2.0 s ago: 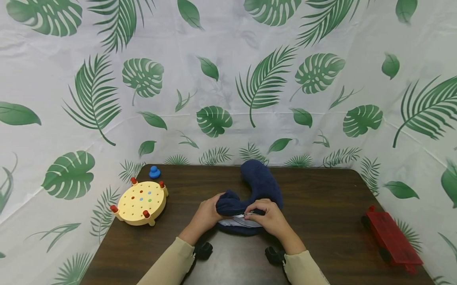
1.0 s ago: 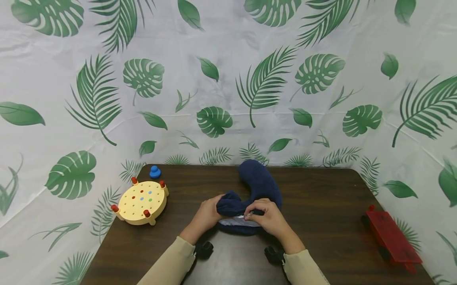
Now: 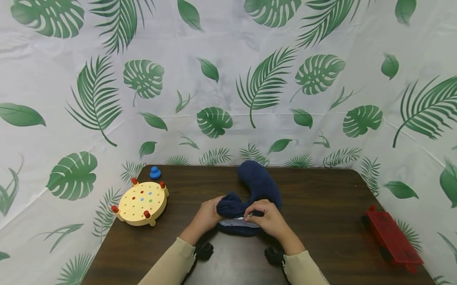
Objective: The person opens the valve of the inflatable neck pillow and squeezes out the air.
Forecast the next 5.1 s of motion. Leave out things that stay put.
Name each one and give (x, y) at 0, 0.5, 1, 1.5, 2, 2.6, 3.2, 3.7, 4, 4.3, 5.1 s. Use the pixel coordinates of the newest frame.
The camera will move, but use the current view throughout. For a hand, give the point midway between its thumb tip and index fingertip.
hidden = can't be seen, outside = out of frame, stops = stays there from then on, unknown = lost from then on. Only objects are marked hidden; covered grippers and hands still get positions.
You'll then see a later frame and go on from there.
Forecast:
right hand: (247, 218) (246, 218) (246, 219) (246, 219) (246, 219) (246, 220) (246, 220) (245, 221) (245, 222) (245, 222) (244, 227)

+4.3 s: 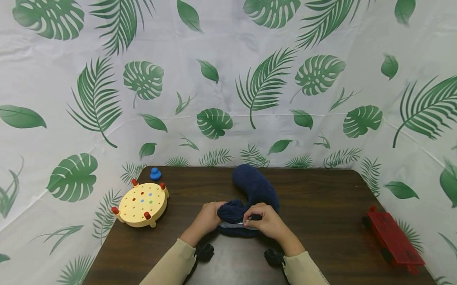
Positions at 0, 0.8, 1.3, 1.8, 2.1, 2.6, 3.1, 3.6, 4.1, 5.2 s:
left hand: (233, 213) (232, 215) (235, 219) (237, 206) (236, 199) (236, 205) (233, 207) (235, 199) (235, 205) (235, 199)
right hand: (246, 223) (245, 228) (246, 233) (245, 231) (244, 230) (246, 227) stops

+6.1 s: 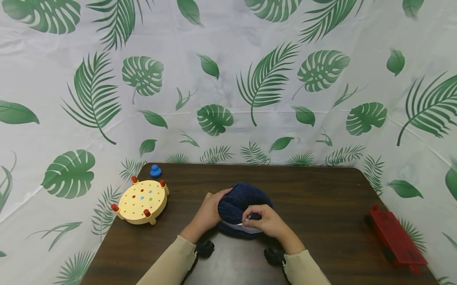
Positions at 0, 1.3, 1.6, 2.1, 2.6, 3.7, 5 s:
left hand: (236, 198) (236, 199) (236, 199) (236, 199) (236, 200) (235, 204) (232, 207)

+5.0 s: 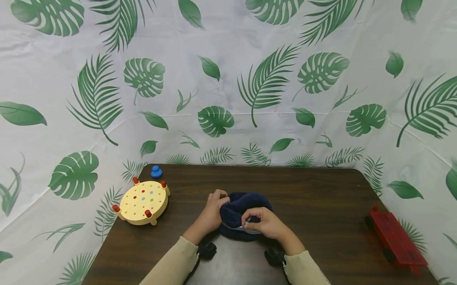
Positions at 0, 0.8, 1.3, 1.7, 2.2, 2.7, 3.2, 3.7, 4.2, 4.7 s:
left hand: (233, 209) (230, 204) (242, 207) (239, 209) (238, 210) (236, 212) (235, 214) (232, 213) (232, 216) (249, 227)

